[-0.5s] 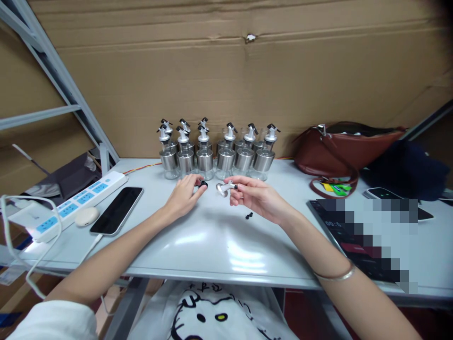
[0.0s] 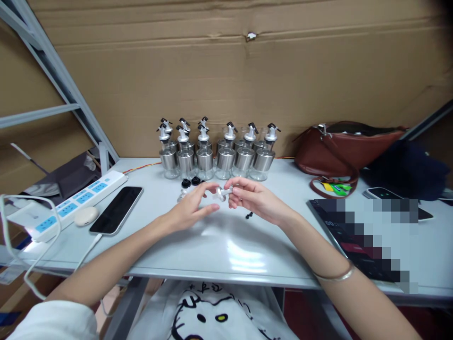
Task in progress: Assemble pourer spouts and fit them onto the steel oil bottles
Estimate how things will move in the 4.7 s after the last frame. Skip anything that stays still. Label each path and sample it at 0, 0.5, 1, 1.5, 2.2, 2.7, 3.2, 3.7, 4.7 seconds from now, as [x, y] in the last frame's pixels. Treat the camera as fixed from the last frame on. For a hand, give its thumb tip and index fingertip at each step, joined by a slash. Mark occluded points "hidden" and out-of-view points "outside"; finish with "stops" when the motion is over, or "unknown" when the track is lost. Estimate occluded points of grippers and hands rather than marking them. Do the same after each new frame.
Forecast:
silver pourer spout: [223, 193] [220, 202] [217, 204] [214, 200] [217, 197] [218, 196] [218, 196] [215, 194] [219, 198]
black spout lever: [234, 184] [234, 184] [234, 184] [240, 191] [232, 189] [222, 188] [221, 188] [218, 187] [218, 190]
left hand: [216, 203]/[218, 188] [212, 203]/[214, 202] [211, 206]/[218, 204] [215, 204]/[223, 203] [220, 202]/[214, 180] [219, 202]/[220, 183] [218, 199]/[218, 182] [218, 200]/[214, 183] [212, 194]/[208, 189]
right hand: [232, 191]/[227, 189] [225, 204]/[220, 194] [250, 184]/[240, 184] [245, 195]/[243, 196] [232, 186]/[234, 187] [222, 196]/[229, 197] [223, 197]/[222, 194] [217, 206]/[218, 195] [228, 196]/[219, 193]

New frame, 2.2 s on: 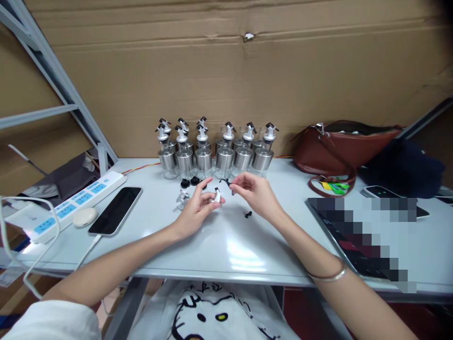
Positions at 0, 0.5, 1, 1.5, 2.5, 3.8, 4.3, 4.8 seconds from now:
silver pourer spout: [217, 196] [217, 196] [217, 196] [214, 193] [218, 197] [233, 179] [235, 181] [225, 188]
black spout lever: [231, 188] [221, 187] [219, 187] [217, 187] [216, 189] [232, 171] [244, 178] [236, 182]
black rubber stopper: [185, 183] [185, 183] [185, 183] [185, 183] [185, 183] [186, 175] [213, 192] [212, 190]
left hand: [219, 202]/[213, 179] [219, 201]/[219, 182] [217, 199]/[217, 182] [217, 200]/[213, 182] [212, 194]/[207, 189] [179, 173]/[183, 175] [210, 187]/[208, 190] [211, 188]/[209, 189]
right hand: [231, 185]/[233, 186] [221, 195]/[228, 196] [222, 196]/[221, 193] [216, 205]/[217, 194] [227, 195]/[218, 193] [234, 188]/[221, 180] [228, 190]/[235, 175] [227, 191]/[229, 182]

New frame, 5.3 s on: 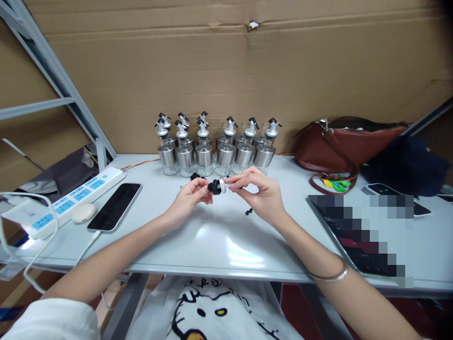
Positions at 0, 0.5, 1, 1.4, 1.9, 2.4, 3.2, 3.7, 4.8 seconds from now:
silver pourer spout: [223, 186] [219, 183] [222, 187] [221, 190] [218, 192] [224, 193] [218, 192] [218, 193] [218, 197]
black rubber stopper: [214, 187] [211, 182] [213, 187] [213, 190] [211, 192] [218, 194] [217, 195] [217, 195] [218, 201]
left hand: [212, 186]/[210, 189] [212, 186]/[206, 181] [216, 192]/[207, 189] [216, 193]/[206, 191] [216, 195]/[207, 194] [217, 199]/[220, 191] [219, 201]/[214, 191] [219, 203]/[214, 192] [219, 211]/[214, 199]
right hand: [232, 185]/[231, 192] [228, 190]/[226, 191] [229, 189]/[224, 189] [228, 191]/[224, 193] [224, 195]/[217, 199] [222, 190]/[216, 188] [220, 198]/[214, 189] [222, 201]/[216, 191] [222, 209]/[220, 201]

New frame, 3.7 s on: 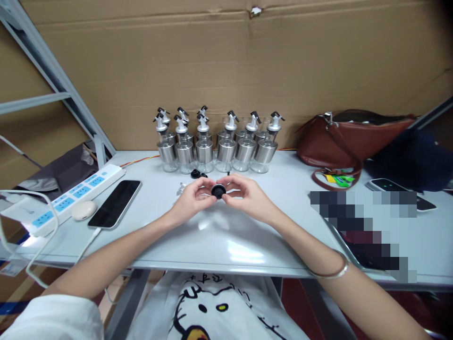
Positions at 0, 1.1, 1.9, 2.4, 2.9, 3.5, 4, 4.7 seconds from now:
silver pourer spout: [219, 189] [219, 194] [218, 199] [217, 196] [218, 185] [216, 184] [218, 188] [240, 164]
black spout lever: hidden hidden hidden hidden [219, 175] [215, 173] [214, 179] [239, 157]
black rubber stopper: [218, 192] [219, 197] [217, 203] [217, 200] [218, 194] [217, 192] [219, 195] [242, 173]
steel and glass oil bottle: [224, 140] [224, 140] [224, 140] [224, 140] [224, 140] [224, 140] [224, 140] [222, 123]
left hand: [220, 200]/[215, 188] [220, 208]/[215, 195] [216, 213]/[210, 201] [217, 209]/[211, 198] [219, 200]/[220, 187] [218, 198]/[220, 183] [221, 200]/[221, 189] [221, 107]/[230, 95]
right hand: [223, 197]/[217, 187] [223, 206]/[221, 198] [223, 211]/[226, 207] [222, 207]/[223, 203] [220, 197]/[224, 193] [225, 189]/[222, 188] [218, 201]/[222, 192] [241, 173]/[236, 176]

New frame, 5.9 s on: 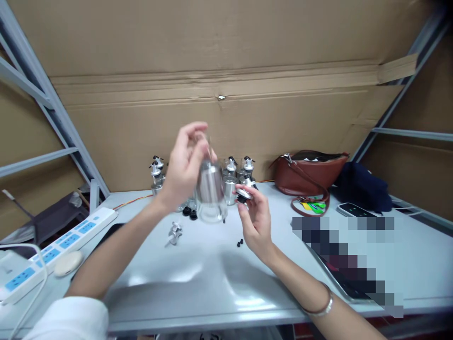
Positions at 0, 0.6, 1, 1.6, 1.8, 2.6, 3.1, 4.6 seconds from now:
silver pourer spout: [243, 192] [235, 198] [227, 208] [229, 214] [228, 219] [230, 223] [226, 232] [204, 140]
black spout lever: hidden [240, 186] [228, 196] [229, 203] [230, 210] [232, 213] [226, 221] [204, 134]
black rubber stopper: [241, 199] [231, 207] [226, 220] [227, 226] hidden hidden hidden hidden
steel and glass oil bottle: [210, 189] [219, 249] [221, 249] [222, 254] [223, 256] [225, 257] [223, 264] [205, 159]
left hand: [205, 142]/[205, 129] [225, 230]/[215, 205] [230, 237]/[223, 207] [230, 247]/[225, 218] [228, 247]/[226, 223] [231, 248]/[225, 216] [237, 258]/[238, 208] [208, 147]/[206, 136]
right hand: [240, 205]/[241, 187] [236, 214]/[233, 200] [234, 225]/[225, 215] [223, 234]/[225, 219] [227, 235]/[224, 227] [231, 235]/[241, 225] [249, 221]/[250, 208] [229, 221]/[224, 220]

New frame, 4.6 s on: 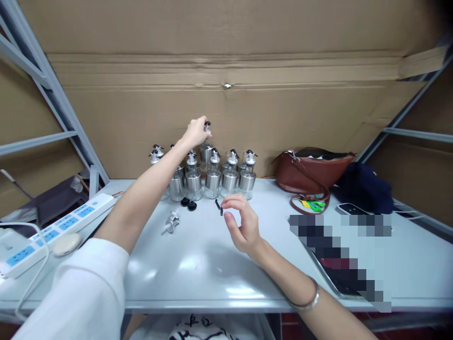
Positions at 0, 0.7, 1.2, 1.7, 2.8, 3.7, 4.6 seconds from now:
silver pourer spout: [207, 130] [211, 143] [214, 152] stops
black spout lever: [207, 124] [214, 146] stops
steel and glass oil bottle: [207, 151] [209, 169] [210, 172] stops
silver pourer spout: hidden hidden hidden [176, 218] [210, 232] [215, 233] [216, 237]
left hand: [210, 138]/[209, 126] [212, 152]/[214, 148] [178, 217]/[189, 213] [169, 216]/[176, 220] [211, 223]/[211, 233] [222, 253]/[223, 236] [223, 253]/[221, 247]
right hand: [227, 213]/[222, 211] [227, 213]/[221, 217] [219, 207]/[216, 213] [225, 207]/[220, 210] [213, 225]/[211, 228] [216, 221]/[214, 227] [228, 233]/[226, 236]

